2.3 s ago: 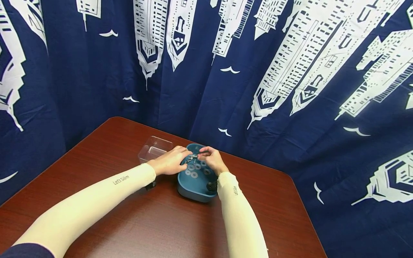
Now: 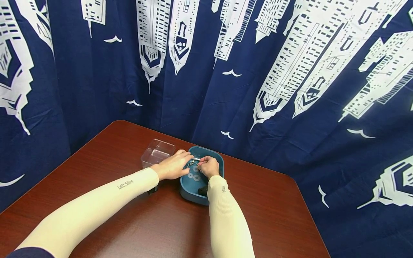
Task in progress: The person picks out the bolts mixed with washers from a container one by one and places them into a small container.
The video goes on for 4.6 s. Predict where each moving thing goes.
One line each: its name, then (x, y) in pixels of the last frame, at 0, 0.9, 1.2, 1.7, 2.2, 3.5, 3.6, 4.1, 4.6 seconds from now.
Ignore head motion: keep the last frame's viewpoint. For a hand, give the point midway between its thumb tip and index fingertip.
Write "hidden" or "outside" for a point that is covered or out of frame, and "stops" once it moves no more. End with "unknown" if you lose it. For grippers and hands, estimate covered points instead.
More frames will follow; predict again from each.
thin silver bolt: (196, 161) (197, 161) (197, 160) (198, 160) (198, 159) (197, 153) (197, 153) (194, 150) (189, 147)
left hand: (196, 163) (196, 164) (196, 163) (196, 163) (196, 163) (193, 159) (191, 158) (183, 153) (172, 149)
right hand: (203, 165) (204, 165) (205, 164) (206, 162) (206, 159) (206, 152) (205, 152) (201, 149) (197, 146)

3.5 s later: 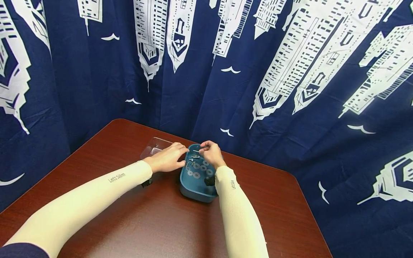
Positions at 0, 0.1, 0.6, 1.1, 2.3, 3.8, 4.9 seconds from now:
thin silver bolt: (197, 150) (196, 151) (193, 148) (188, 145) (176, 142) (168, 143) (159, 158)
left hand: (192, 157) (191, 156) (183, 151) (171, 147) (152, 145) (154, 149) (154, 149)
right hand: (205, 150) (204, 149) (201, 146) (196, 144) (185, 141) (178, 141) (177, 141)

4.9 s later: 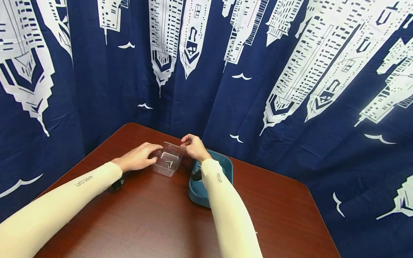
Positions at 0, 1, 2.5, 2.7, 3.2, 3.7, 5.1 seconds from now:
left hand: (164, 153) (165, 152) (202, 159) (205, 162) (206, 165) stops
right hand: (187, 146) (206, 150) (216, 158) (216, 159) (214, 161) (212, 164) (209, 167)

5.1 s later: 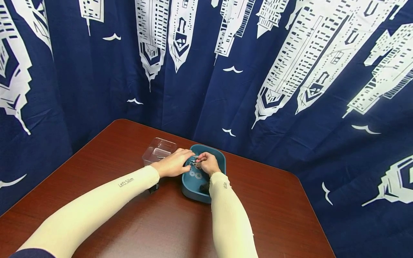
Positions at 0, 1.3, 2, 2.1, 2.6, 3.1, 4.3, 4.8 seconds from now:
silver bolt with wide head: (196, 160) (197, 159) (197, 158) (197, 158) (199, 158) (200, 157) (197, 149) (193, 147)
left hand: (197, 161) (197, 161) (197, 161) (197, 161) (197, 161) (197, 159) (180, 150) (168, 145)
right hand: (202, 162) (202, 162) (203, 161) (203, 161) (206, 159) (208, 156) (204, 148) (201, 146)

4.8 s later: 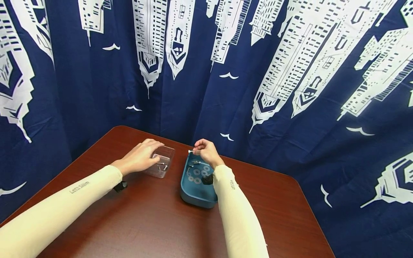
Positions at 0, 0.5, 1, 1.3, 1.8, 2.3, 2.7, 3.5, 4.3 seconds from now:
silver bolt with wide head: (191, 151) (186, 150) (182, 149) (177, 147) (171, 149) (168, 151) (156, 161) stops
left hand: (166, 150) (157, 151) stops
right hand: (199, 150) (194, 149) (189, 148) (185, 147) (178, 147) (175, 149) (175, 149) (181, 148) (194, 152)

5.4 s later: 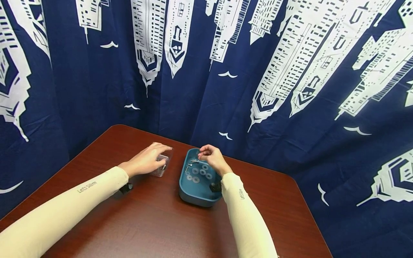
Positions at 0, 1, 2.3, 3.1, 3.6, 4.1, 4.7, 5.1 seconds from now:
left hand: (173, 154) (192, 159) (196, 163) stops
right hand: (204, 155) (209, 157) (209, 160) (207, 158) (204, 160) (203, 162) stops

